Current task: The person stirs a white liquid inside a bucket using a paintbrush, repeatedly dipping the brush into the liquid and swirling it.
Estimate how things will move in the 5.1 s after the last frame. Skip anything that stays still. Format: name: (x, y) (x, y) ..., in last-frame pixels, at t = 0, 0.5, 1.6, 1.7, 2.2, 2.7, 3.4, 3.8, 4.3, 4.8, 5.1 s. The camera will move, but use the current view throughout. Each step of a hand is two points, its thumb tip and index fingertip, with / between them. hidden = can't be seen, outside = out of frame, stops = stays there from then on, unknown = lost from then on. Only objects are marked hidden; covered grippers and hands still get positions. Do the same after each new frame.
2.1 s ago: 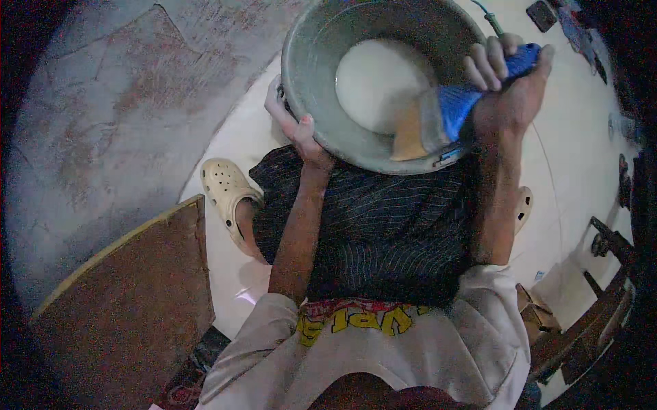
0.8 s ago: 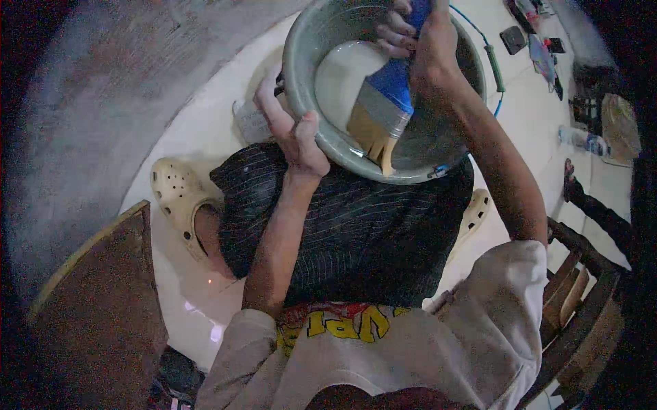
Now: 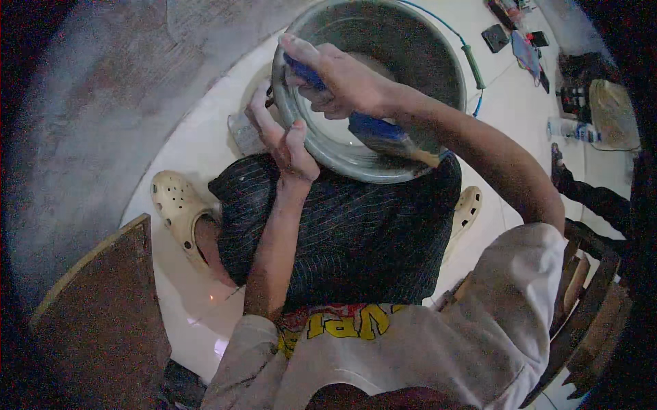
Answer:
blue-handled paintbrush: (368, 123) (448, 81) (429, 116) (430, 112) (414, 108) (438, 91) (360, 98) (393, 124) (369, 95) (360, 109) (382, 84)
left hand: (303, 117)/(270, 77) (301, 104)/(267, 77) (279, 113)/(268, 99) (275, 110)/(264, 98) (285, 116)/(279, 97) (294, 113)/(275, 87) (316, 114)/(282, 85) (316, 113)/(279, 84) (315, 112)/(285, 79) (297, 111)/(274, 86) (306, 110)/(280, 84)
right hand: (291, 48)/(289, 63) (533, 18)/(486, 23) (487, 81)/(469, 77) (491, 83)/(474, 79) (463, 85)/(454, 76) (481, 84)/(475, 75) (375, 92)/(375, 78) (408, 103)/(404, 86) (383, 98)/(368, 82) (380, 96)/(374, 80) (406, 74)/(413, 62)

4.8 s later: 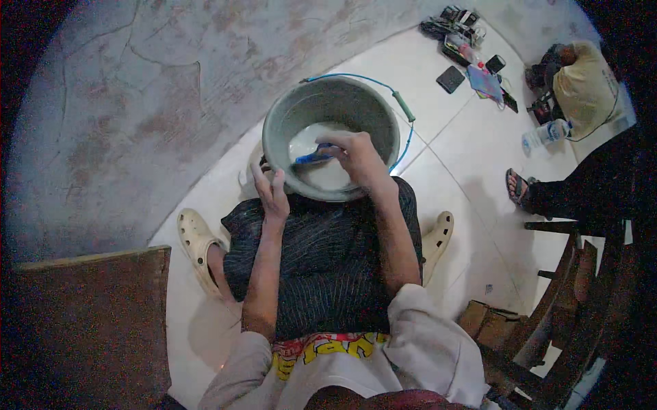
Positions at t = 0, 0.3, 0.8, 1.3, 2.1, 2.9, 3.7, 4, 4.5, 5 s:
blue-handled paintbrush: (312, 158) (331, 140) (347, 143) (359, 142) (330, 148) (315, 157) (347, 152) (332, 160) (333, 135) (328, 154)
right hand: (325, 147)/(319, 136) (346, 128)/(350, 117) (355, 125)/(355, 117) (364, 128)/(376, 125) (330, 137)/(337, 128) (324, 146)/(327, 139) (348, 127)/(360, 129) (330, 141)/(339, 138) (337, 133)/(342, 126) (325, 143)/(331, 138)

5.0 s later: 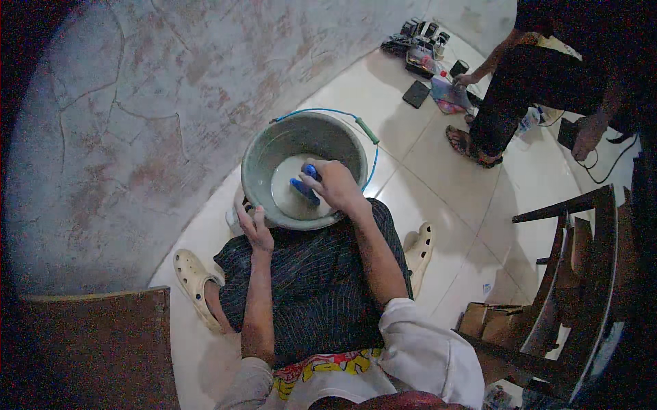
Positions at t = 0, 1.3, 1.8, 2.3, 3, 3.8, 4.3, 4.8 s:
blue-handled paintbrush: (305, 186) (296, 167) (304, 192) (309, 170) (293, 178) (299, 180) (313, 191) (310, 171)
left hand: (260, 204)/(245, 186) (246, 208)/(241, 198) (249, 205)/(241, 193) (263, 199)/(253, 187) (258, 201)/(249, 188) (262, 200)/(250, 186) stops
right hand: (301, 176)/(306, 170) (299, 170)/(302, 162) (298, 179)/(305, 175) (313, 161)/(320, 156) (303, 170)/(308, 162) (307, 167)/(314, 163) (311, 170)/(320, 169) (316, 160)/(324, 155)

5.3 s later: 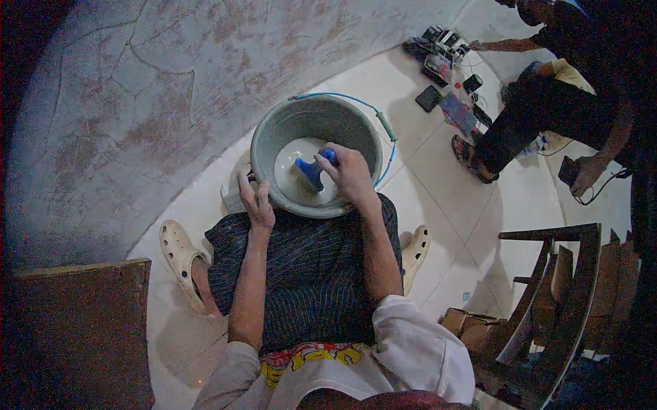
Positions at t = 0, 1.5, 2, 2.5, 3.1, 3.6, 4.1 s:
blue-handled paintbrush: (311, 170) (314, 177) (321, 156) (304, 170) (321, 174) (332, 150) (320, 180)
right hand: (317, 155)/(323, 149) (316, 156)/(322, 155) (329, 145)/(338, 144) (314, 154)/(319, 148) (328, 150)/(340, 149) (338, 135)/(348, 136) (334, 142)/(334, 148)

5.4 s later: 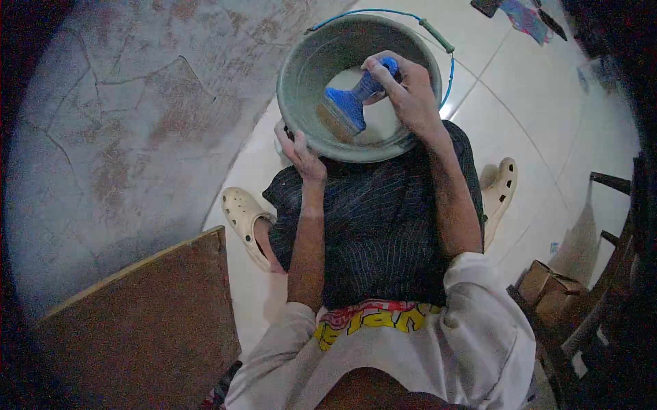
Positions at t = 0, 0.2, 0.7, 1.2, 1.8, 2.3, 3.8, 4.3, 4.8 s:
blue-handled paintbrush: (351, 101) (348, 103) (353, 95) (341, 107) (346, 99) (342, 101) (371, 48) (335, 21) (347, 25)
right hand: (370, 59)/(364, 63) (366, 60)/(362, 67) (357, 71)/(357, 66) (359, 66)/(352, 70) (381, 50)/(369, 55) (373, 53)/(359, 54) (428, 44)/(416, 34) (383, 54)/(370, 37) (389, 57)/(358, 45)

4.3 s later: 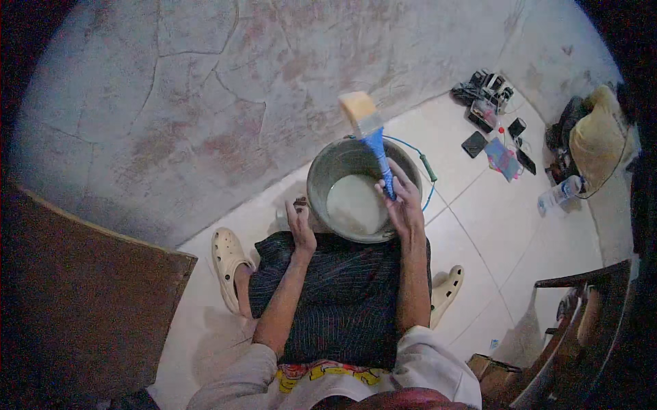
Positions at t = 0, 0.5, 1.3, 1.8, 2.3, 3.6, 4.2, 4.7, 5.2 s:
blue-handled paintbrush: (373, 138) (382, 145) (378, 169) (344, 199) (341, 213) (357, 180) (365, 175) (370, 176) (322, 161)
left hand: (303, 205)/(303, 196) (304, 204)/(300, 195) (317, 208)/(305, 189) (321, 212)/(307, 188) (312, 212)/(304, 187) (308, 208)/(304, 188) (310, 207)/(304, 190) (318, 209)/(306, 189) (302, 212)/(309, 197)
right hand: (395, 173)/(388, 158) (399, 176)/(381, 161) (391, 185)/(387, 188) (356, 205)/(366, 209) (358, 229)/(363, 219) (367, 191)/(367, 189) (373, 192)/(373, 187) (385, 185)/(382, 181) (339, 188)/(338, 170)

